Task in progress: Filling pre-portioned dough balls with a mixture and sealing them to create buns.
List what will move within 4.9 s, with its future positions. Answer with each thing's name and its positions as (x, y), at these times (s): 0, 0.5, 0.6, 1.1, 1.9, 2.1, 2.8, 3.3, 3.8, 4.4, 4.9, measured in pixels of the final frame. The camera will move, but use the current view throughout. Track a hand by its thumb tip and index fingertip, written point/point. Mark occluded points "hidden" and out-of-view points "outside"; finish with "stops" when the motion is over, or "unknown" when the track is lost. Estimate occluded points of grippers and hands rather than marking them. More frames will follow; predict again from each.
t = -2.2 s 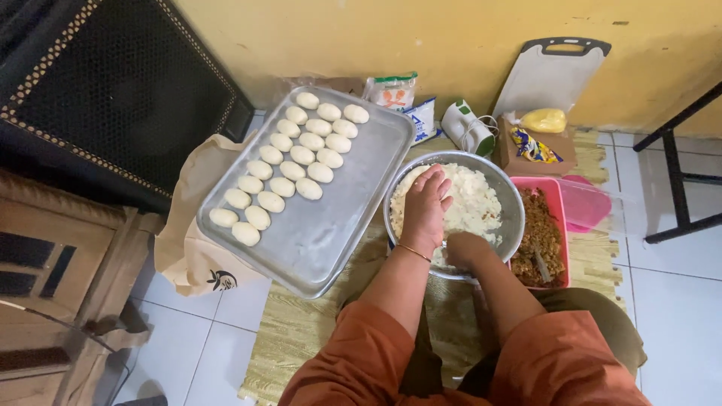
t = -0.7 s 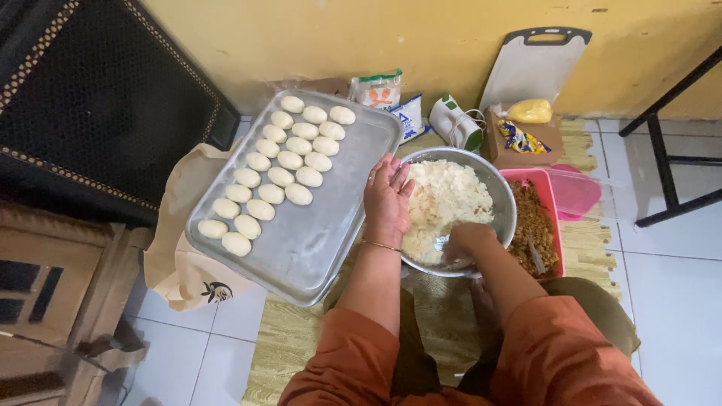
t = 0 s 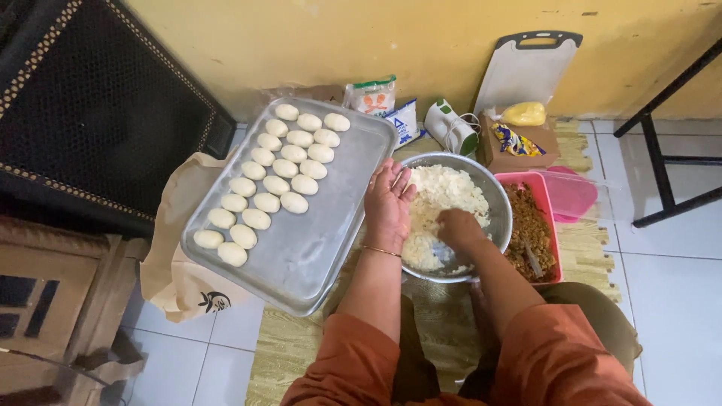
portion of pale dough: hidden hidden hidden hidden (434, 187) (432, 184) (416, 185) (430, 183) (423, 189) (423, 195) (415, 185)
left hand: (385, 167)/(387, 158) (387, 167)/(390, 158) (387, 167)/(390, 157) (389, 166)/(391, 157) (415, 162)/(432, 161) (411, 166)/(426, 163) (387, 159)/(410, 166) (392, 160)/(419, 143) (379, 157)/(426, 146) (390, 160)/(437, 155) (399, 157)/(426, 140)
right hand: (442, 232)/(439, 223) (444, 245)/(445, 241) (449, 247)/(450, 238) (441, 247)/(443, 241) (447, 189)/(437, 171) (447, 194)/(440, 176) (457, 187)/(450, 175) (425, 200)/(435, 166) (425, 205)/(432, 166) (423, 210)/(421, 182) (405, 233)/(419, 186)

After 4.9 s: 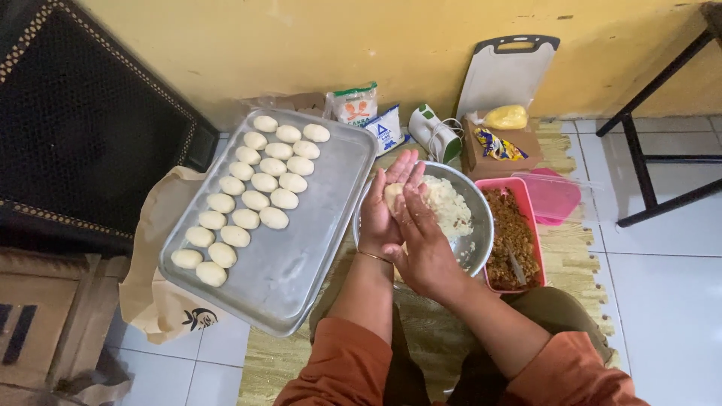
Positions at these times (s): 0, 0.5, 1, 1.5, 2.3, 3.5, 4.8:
left hand: (378, 168)/(405, 150) (360, 168)/(402, 143) (384, 173)/(404, 146) (387, 170)/(409, 146) (382, 167)/(413, 146) (369, 165)/(411, 142) (345, 167)/(406, 137)
right hand: (384, 247)/(398, 198) (411, 246)/(403, 203) (383, 263)/(388, 218) (378, 269)/(384, 208) (402, 262)/(411, 209) (392, 271)/(396, 214) (428, 265)/(430, 263)

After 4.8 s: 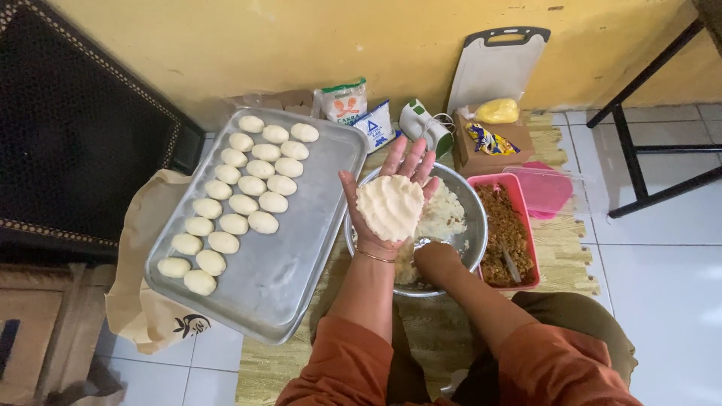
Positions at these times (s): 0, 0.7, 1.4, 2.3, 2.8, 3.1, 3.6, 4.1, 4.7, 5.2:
portion of pale dough: (390, 206) (388, 212) (396, 206) (408, 205) (428, 206) (432, 207) (439, 200) stops
metal spoon: (510, 265) (510, 265) (510, 265) (510, 265) (510, 265) (510, 265) (510, 265) hidden hidden (508, 216)
left hand: (339, 172)/(402, 139) (366, 177)/(396, 148) (362, 170)/(403, 145) (384, 169)/(421, 146) (409, 169)/(444, 148) (423, 170)/(455, 149) (421, 164)/(454, 146) stops
right hand: (426, 265)/(428, 263) (415, 246)/(424, 246) (439, 195)/(437, 188) (418, 233)/(417, 213) (441, 227)/(434, 211) (450, 206)/(440, 192) (525, 175)/(517, 162) (493, 244)/(500, 247) (502, 230)/(504, 235) (500, 222)/(507, 210)

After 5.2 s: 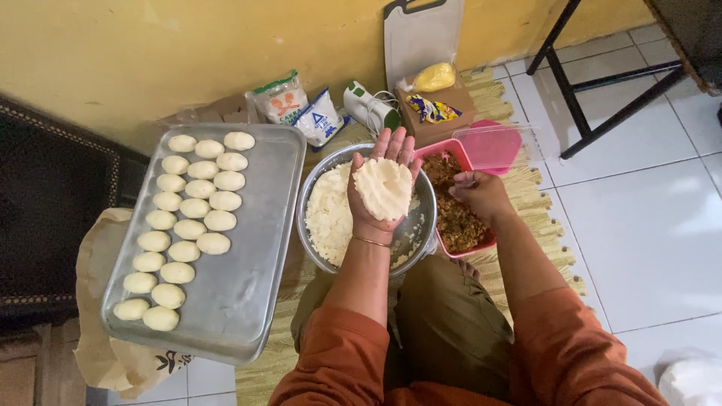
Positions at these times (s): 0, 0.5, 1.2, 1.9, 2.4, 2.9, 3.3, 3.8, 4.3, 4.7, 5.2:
metal spoon: (460, 186) (475, 181) (484, 181) (476, 177) (470, 186) (474, 187) (465, 181) (468, 186) (464, 184) (467, 186) (485, 191)
right hand: (454, 194)/(459, 180) (460, 188)/(472, 201) (474, 180)/(470, 188) (475, 178)/(475, 176) (466, 187)/(461, 191) (482, 190)/(473, 186) (462, 190)/(461, 190) (482, 184)/(472, 181) (460, 183)/(465, 197) (478, 184)/(468, 183) (498, 190)/(489, 182)

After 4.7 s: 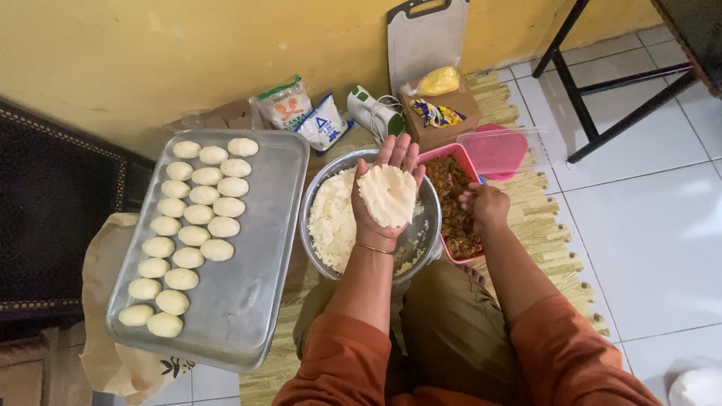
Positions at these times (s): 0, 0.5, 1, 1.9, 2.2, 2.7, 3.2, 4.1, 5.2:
metal spoon: (470, 189) (488, 194) (491, 183) (416, 197) (398, 206) (397, 205) (398, 204) (479, 174) (473, 190)
left hand: (360, 161)/(390, 137) (349, 163)/(386, 135) (347, 165)/(385, 138) (355, 163)/(385, 133) (350, 162)/(374, 132) (348, 162)/(370, 131) (347, 162)/(370, 130) (349, 161)/(375, 128) (350, 162)/(376, 130)
right hand: (482, 187)/(472, 186) (502, 193)/(492, 185) (520, 188)/(508, 180) (443, 215)/(440, 225) (426, 241)/(419, 232) (426, 239)/(418, 228) (428, 239)/(418, 228) (531, 187)/(517, 177) (483, 189)/(476, 186)

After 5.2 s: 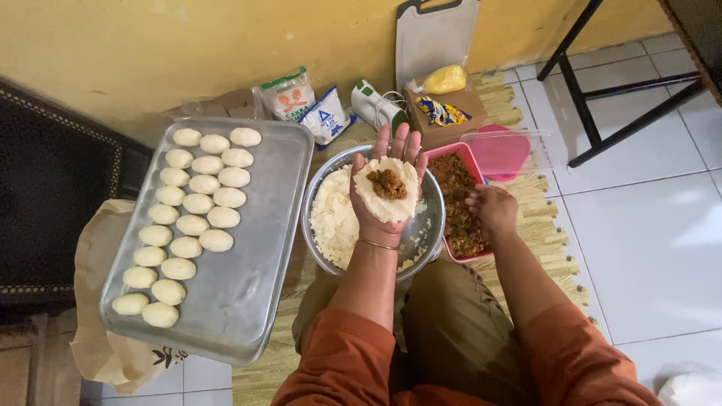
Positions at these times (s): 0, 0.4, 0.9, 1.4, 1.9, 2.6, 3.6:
portion of pale dough: (386, 189) (387, 190) (394, 190) (391, 192) (391, 193) (375, 188) (304, 191)
metal spoon: (476, 191) (490, 186) (490, 173) (421, 196) (424, 200) (484, 180) (471, 229)
left hand: (357, 156)/(385, 125) (358, 157)/(386, 127) (365, 159)/(391, 132) (362, 158)/(389, 127) (362, 160)/(388, 128) (346, 158)/(370, 124) (267, 169)/(283, 130)
right hand: (486, 190)/(478, 186) (520, 194)/(510, 186) (542, 181)/(528, 172) (455, 224)/(445, 228) (462, 223)/(448, 226) (521, 196)/(511, 190) (444, 176)/(445, 168)

